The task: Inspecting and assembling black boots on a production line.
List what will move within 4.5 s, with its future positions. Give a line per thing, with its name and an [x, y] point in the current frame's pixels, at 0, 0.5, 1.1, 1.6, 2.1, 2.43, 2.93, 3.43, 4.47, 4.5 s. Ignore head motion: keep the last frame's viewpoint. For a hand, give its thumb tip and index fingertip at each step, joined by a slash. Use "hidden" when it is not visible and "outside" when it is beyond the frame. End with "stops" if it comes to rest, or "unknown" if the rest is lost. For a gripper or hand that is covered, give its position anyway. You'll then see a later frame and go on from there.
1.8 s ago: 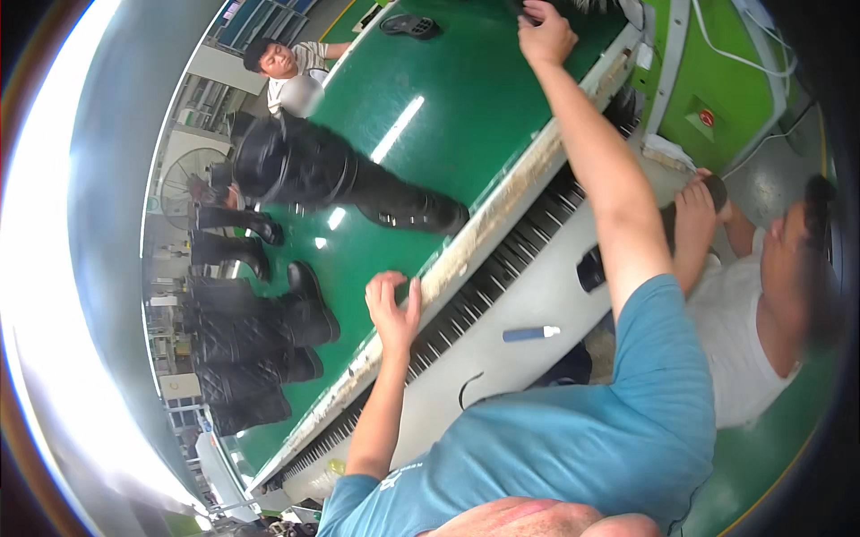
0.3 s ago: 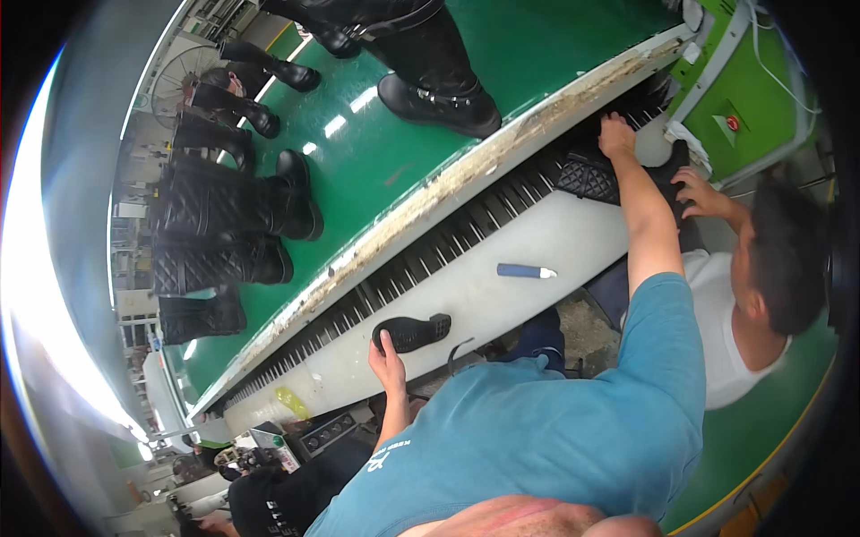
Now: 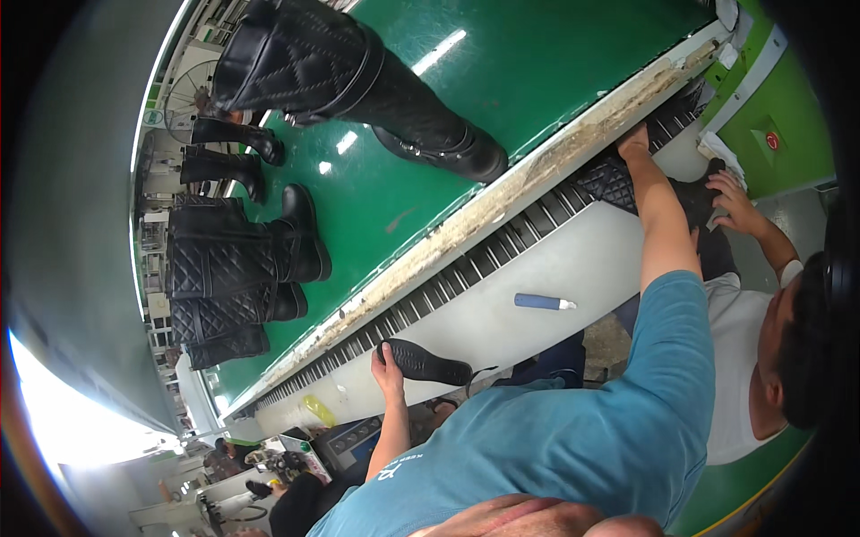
black rubber sole: [425, 364] [425, 356] [432, 344] [437, 338] [406, 356] stops
black quilted buckled boot: hidden hidden hidden [448, 312] [400, 379] [396, 389] [426, 384] [432, 384] [549, 389] [549, 399]
left hand: [384, 344]/[393, 348] [400, 339]/[387, 340] [432, 350]/[414, 344] [463, 354]/[439, 336] [401, 389]/[381, 354] [395, 399]/[372, 362] [437, 401]/[403, 368] [426, 400]/[414, 406] [473, 445]/[465, 435] [460, 426]/[446, 417]
right hand: [617, 127]/[617, 112] [628, 138]/[624, 122] [469, 203]/[462, 181] [443, 314]/[449, 314] [405, 372]/[413, 369] [403, 394]/[414, 394] [433, 396]/[430, 389] [433, 397]/[434, 389] [493, 361]/[491, 339] [490, 361]/[488, 341]

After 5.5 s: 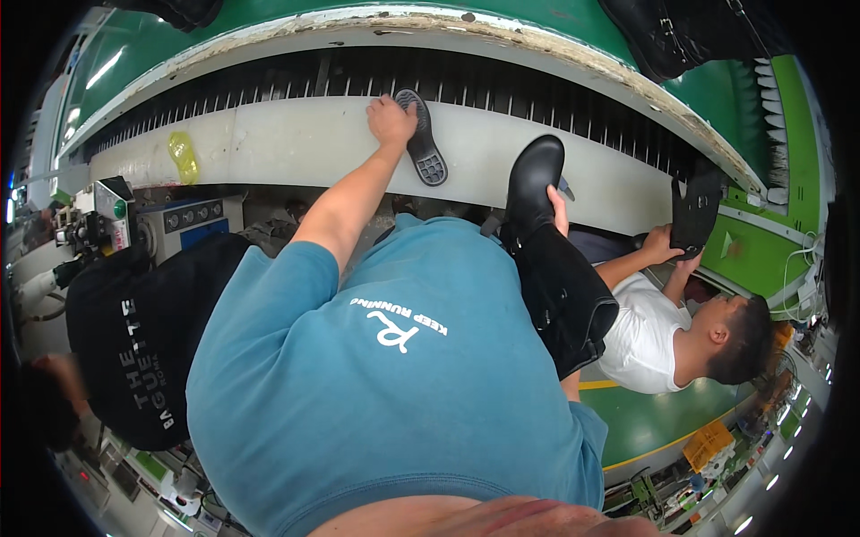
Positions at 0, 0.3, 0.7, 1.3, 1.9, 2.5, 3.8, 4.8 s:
black rubber sole: [421, 137] [421, 138] [463, 107] [519, 32] [560, 7] [566, 8] [561, 26] [576, 48]
black quilted buckled boot: [551, 262] [557, 273] [577, 242] [577, 235] [565, 245] [566, 242] [569, 250] [563, 270]
left hand: [415, 105]/[389, 97] [414, 106]/[392, 99] [462, 76]/[451, 75] outside outside/[599, 9] outside/[596, 5] [601, 106]/[612, 36] [583, 149]/[601, 35]
right hand: [549, 188]/[533, 182] [554, 201]/[533, 194] [588, 158]/[542, 144] [616, 134]/[555, 91] [569, 164]/[542, 95] [569, 161]/[542, 102] [569, 176]/[546, 107] [572, 194]/[544, 116]

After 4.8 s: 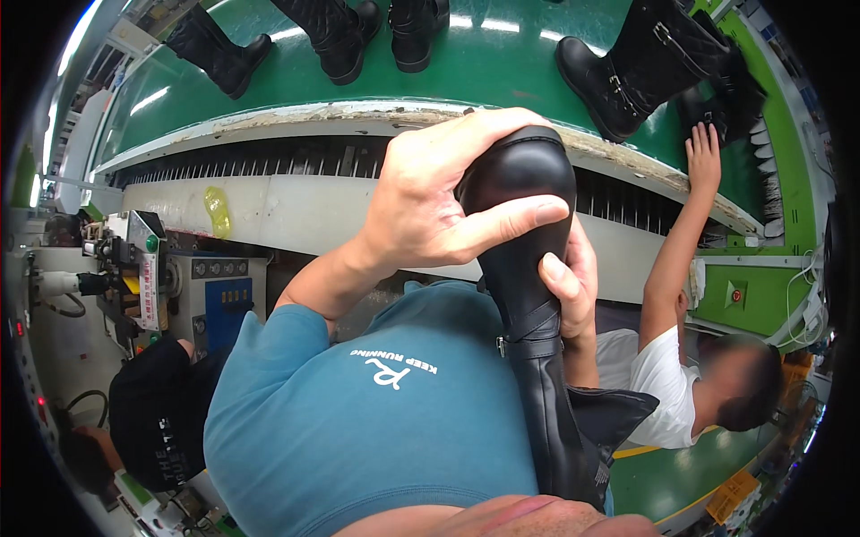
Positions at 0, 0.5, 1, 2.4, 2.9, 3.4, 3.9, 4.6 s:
black rubber sole: [524, 136] [455, 159] [446, 189] [449, 212] [392, 299] [386, 323] [395, 294] [386, 302]
black quilted buckled boot: [536, 326] [516, 343] [517, 317] [522, 317] [467, 176] [452, 170] [469, 161] [465, 171]
left hand: [541, 219]/[543, 119] [484, 237]/[457, 132] [409, 277]/[376, 169] [417, 291]/[423, 208] [336, 356]/[345, 210] [418, 387]/[399, 232] [441, 338]/[396, 216] [357, 340]/[319, 201]
right hand: [542, 260]/[522, 197] [533, 254]/[517, 207] [525, 245]/[554, 219] [533, 244]/[536, 201] [537, 212]/[487, 209] [428, 349]/[465, 283] [430, 323]/[489, 266] [432, 327]/[501, 227]

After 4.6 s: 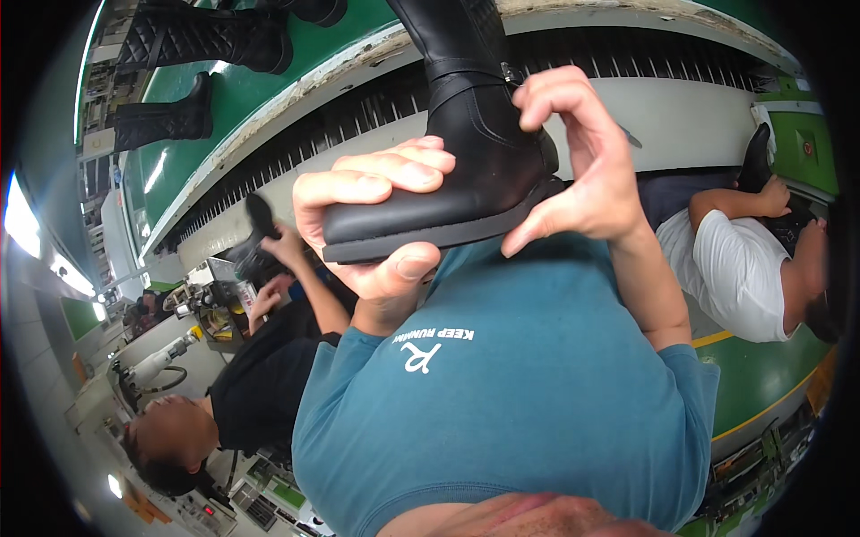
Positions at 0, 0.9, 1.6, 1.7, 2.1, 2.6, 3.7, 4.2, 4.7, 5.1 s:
black rubber sole: [450, 234] [521, 63] outside outside outside outside [445, 134] [483, 189] [487, 206] [487, 220]
black quilted buckled boot: [470, 101] outside outside outside outside outside [380, 91] [424, 143] [436, 151] [438, 163]
left hand: [434, 274]/[361, 181] [438, 141]/[311, 92] outside outside outside outside [368, 144]/[349, 109] [451, 211]/[410, 165] [451, 224]/[418, 177] [466, 233]/[423, 181]
right hand: [502, 238]/[527, 132] [514, 7]/outside outside outside outside outside [488, 111]/[457, 67] [525, 173]/[511, 159] [527, 194]/[529, 143] [517, 205]/[507, 184]

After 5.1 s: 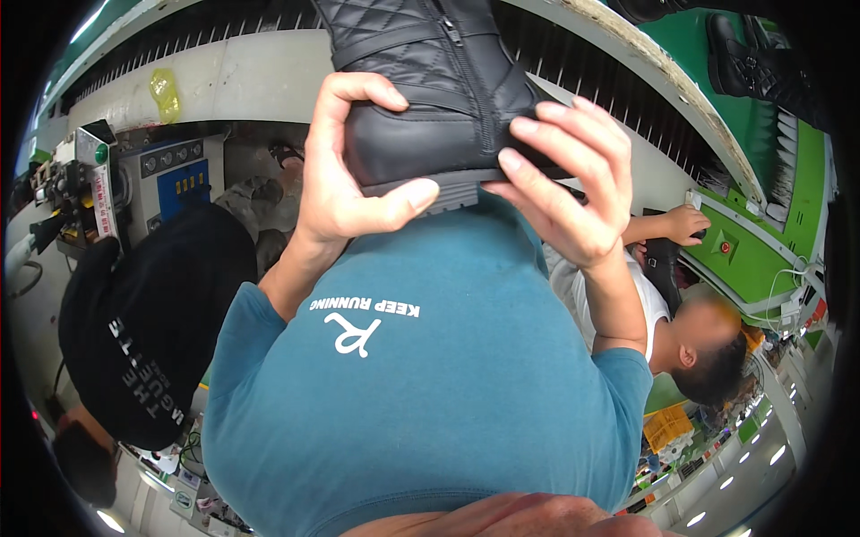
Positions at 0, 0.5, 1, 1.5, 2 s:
black rubber sole: [460, 187] [460, 185] [513, 195] [457, 196] [456, 164]
black quilted buckled boot: [430, 81] [439, 79] [546, 36] [548, 86] [521, 76]
left hand: [424, 192]/[391, 94] [426, 221]/[406, 99] [445, 148]/[471, 41] [424, 183]/[445, 120] [417, 148]/[439, 95]
right hand: [498, 184]/[512, 155] [489, 176]/[542, 63] [663, 142]/[549, 47] [585, 123]/[542, 96] [543, 94]/[511, 86]

